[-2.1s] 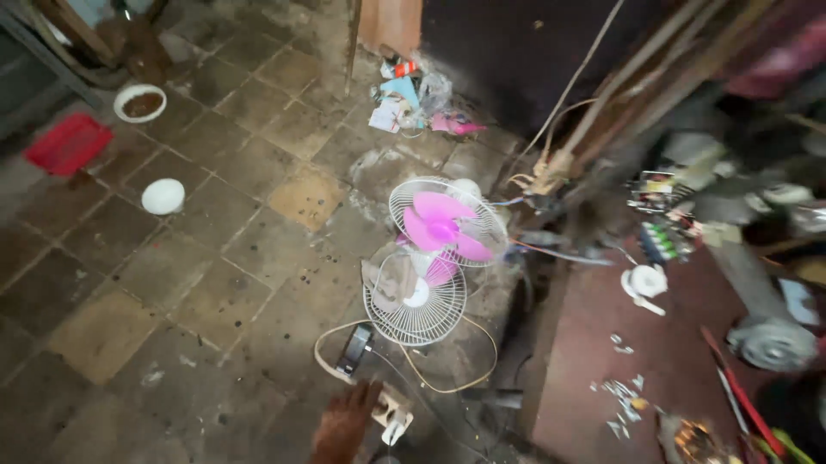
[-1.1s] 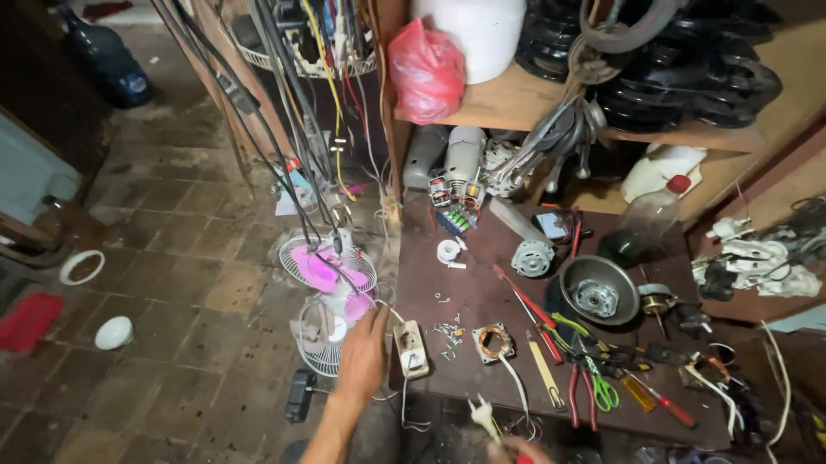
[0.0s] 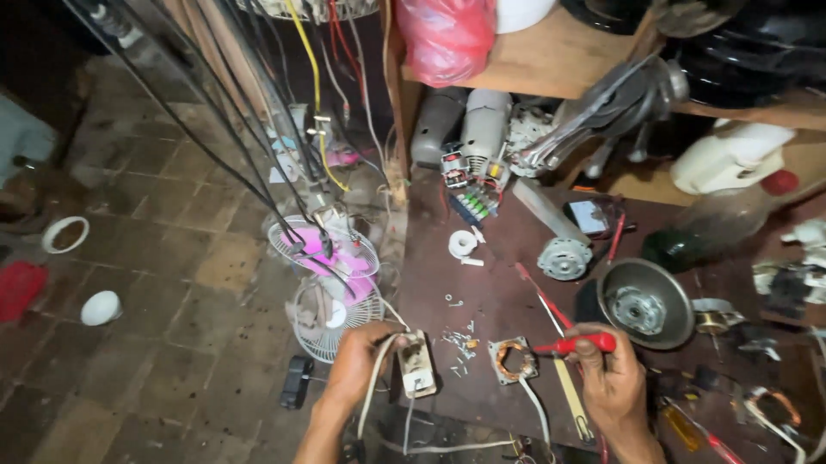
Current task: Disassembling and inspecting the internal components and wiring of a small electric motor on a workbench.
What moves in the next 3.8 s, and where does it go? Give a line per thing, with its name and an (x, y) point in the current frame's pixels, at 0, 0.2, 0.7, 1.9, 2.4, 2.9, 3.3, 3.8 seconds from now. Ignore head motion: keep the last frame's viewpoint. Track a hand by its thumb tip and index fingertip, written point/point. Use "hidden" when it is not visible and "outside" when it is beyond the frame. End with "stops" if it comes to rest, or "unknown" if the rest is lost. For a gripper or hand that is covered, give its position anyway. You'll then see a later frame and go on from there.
red screwdriver: (577, 344) (568, 349) (561, 350) (561, 354) (547, 355) (540, 353) stops
white plug with cord: (404, 340) (406, 346) (407, 349) (412, 353) stops
left hand: (407, 337)/(409, 337) (409, 348)/(412, 339) (405, 348)/(416, 343) (405, 348)/(419, 348) (406, 351)/(418, 349) (384, 355)/(411, 352) (378, 359)/(412, 350) (378, 361)/(411, 351)
right hand: (584, 343)/(580, 332) (571, 348)/(568, 334) (563, 348)/(560, 337) (560, 359)/(560, 343) (537, 363)/(543, 345) (529, 364)/(535, 343) stops

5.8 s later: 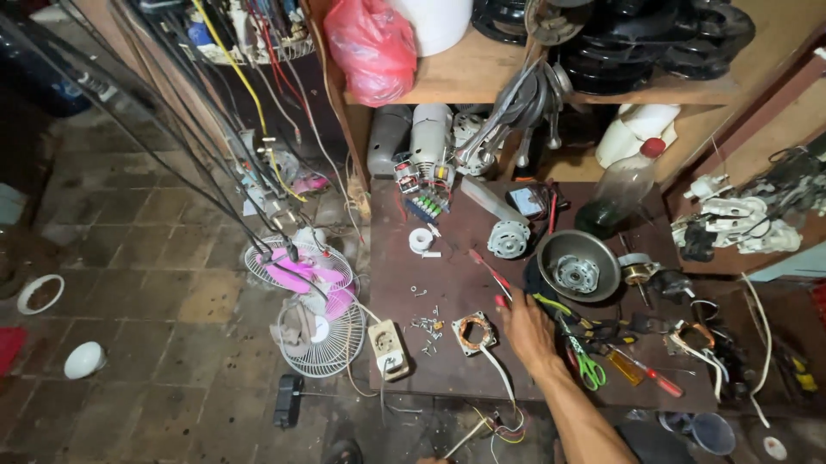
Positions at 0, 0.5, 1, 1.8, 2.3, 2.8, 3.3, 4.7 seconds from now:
copper-wound motor stator with wires: (474, 333) (470, 333) (470, 335) outside outside outside (455, 461) (443, 458)
red screwdriver: (501, 303) (495, 320) stops
right hand: (500, 309)/(512, 294) (462, 354)/(500, 315) (459, 355)/(502, 309) outside outside outside outside outside

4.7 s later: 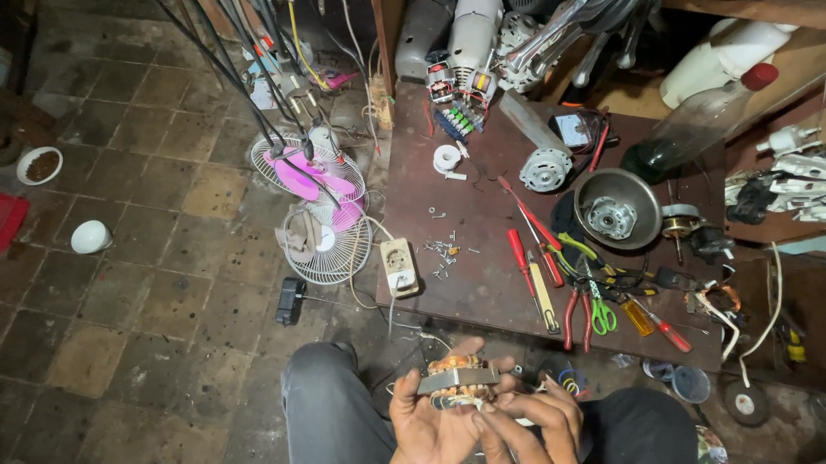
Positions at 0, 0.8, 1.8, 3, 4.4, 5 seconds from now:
copper-wound motor stator with wires: (458, 380) (455, 378) (463, 371) (440, 361) (437, 378) (433, 383)
pale yellow utility knife: (542, 295) (542, 295) (542, 295) (542, 295) (489, 419) (490, 425)
left hand: (416, 371)/(476, 344) (414, 370)/(472, 347) (426, 361)/(473, 339) (436, 371)/(446, 335) (449, 418)/(452, 360) (445, 430)/(446, 364)
right hand: (482, 413)/(481, 405) (474, 407)/(480, 400) (475, 398)/(480, 376) (571, 309)/(570, 293) (502, 445)/(494, 399) (507, 433)/(509, 414)

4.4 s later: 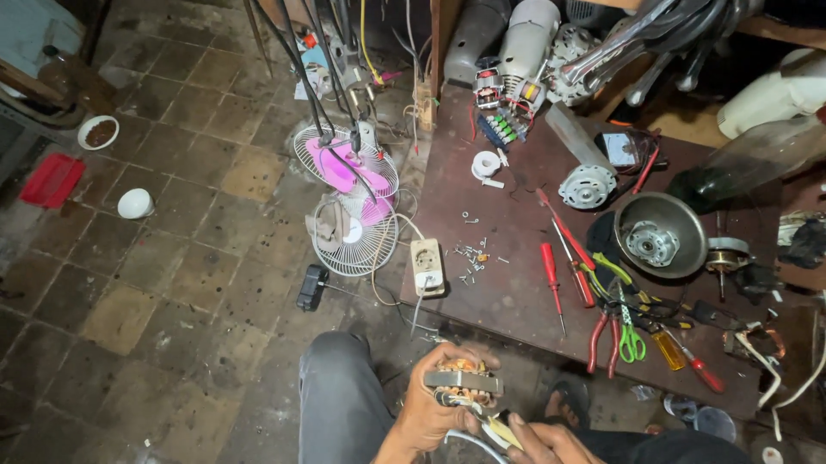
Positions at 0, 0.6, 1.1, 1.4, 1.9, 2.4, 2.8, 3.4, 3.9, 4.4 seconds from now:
left hand: (473, 424)/(478, 366) (469, 435)/(473, 370) (471, 432)/(473, 371) (476, 426)/(476, 382) (479, 430)/(478, 384) (480, 425)/(478, 390) (479, 427)/(479, 384) stops
right hand: (515, 460)/(511, 412) (520, 449)/(523, 429) (515, 443)/(517, 435) (514, 442)/(519, 432) (509, 457)/(519, 431) (514, 462)/(522, 433) (509, 463)/(515, 420) (513, 462)/(521, 421) (514, 455)/(522, 416) (512, 458)/(524, 423)

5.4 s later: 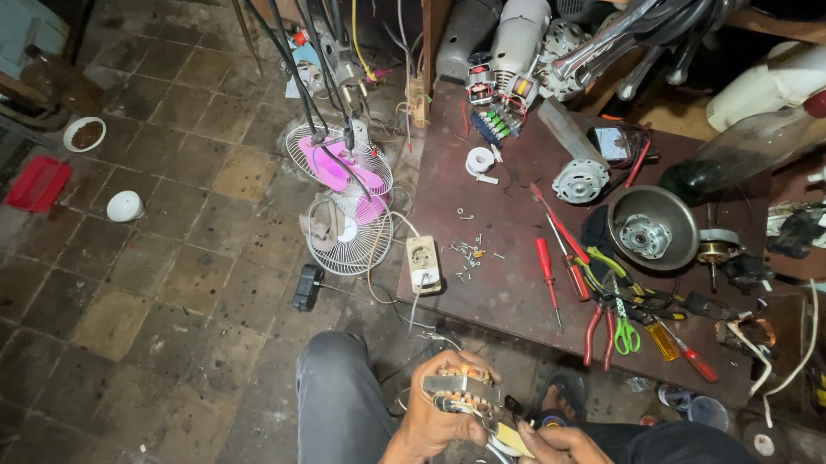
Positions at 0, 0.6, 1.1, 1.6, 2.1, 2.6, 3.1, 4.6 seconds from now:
copper-wound motor stator with wires: (462, 389) (459, 390) (460, 394) (468, 384) (471, 384) (471, 385) (483, 394) (487, 386)
pale yellow utility knife: (512, 440) (511, 434) (520, 437) (565, 427) (525, 412) (531, 423) (528, 455) (547, 390)
left hand: (478, 435)/(477, 385) (485, 429)/(474, 386) (492, 435)/(480, 389) (487, 425)/(488, 367) (480, 409)/(486, 355) (479, 415)/(484, 358) (458, 409)/(495, 360) (478, 370)/(504, 357)
right hand: (524, 435)/(522, 436) (523, 448)/(524, 429) (530, 461)/(523, 429) (541, 442)/(543, 416) (494, 406)/(503, 397) (489, 411)/(497, 406) (503, 447)/(506, 403) (527, 386)/(527, 370)

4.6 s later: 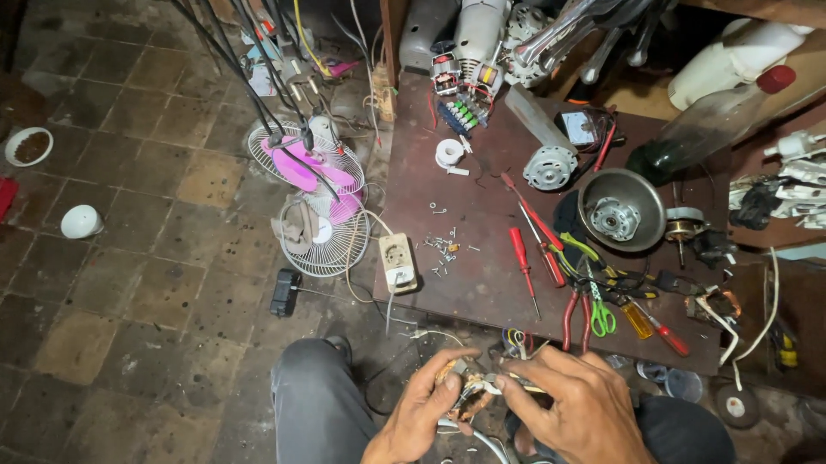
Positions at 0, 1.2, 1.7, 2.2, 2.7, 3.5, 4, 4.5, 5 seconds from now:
copper-wound motor stator with wires: (469, 387) (458, 379) (453, 381) (452, 380) (452, 382) (458, 384) (466, 387) (459, 382) (463, 392)
pale yellow utility knife: (528, 385) (539, 407) (530, 412) (532, 414) (529, 412) (522, 402) (517, 420) (518, 418) (530, 419)
left hand: (457, 373)/(483, 355) (463, 398)/(472, 343) (484, 391)/(467, 344) (488, 392)/(464, 347) (486, 383)/(458, 346) (476, 421)/(467, 352) (439, 393)/(478, 357) (480, 390)/(475, 353) (490, 400)/(469, 354)
right hand: (508, 382)/(508, 366) (528, 400)/(497, 374) (515, 412)/(487, 380) (512, 406)/(490, 380) (524, 411)/(499, 377) (487, 388)/(485, 382) (484, 391)/(477, 388) (488, 399)/(474, 383) (495, 395)/(485, 378)

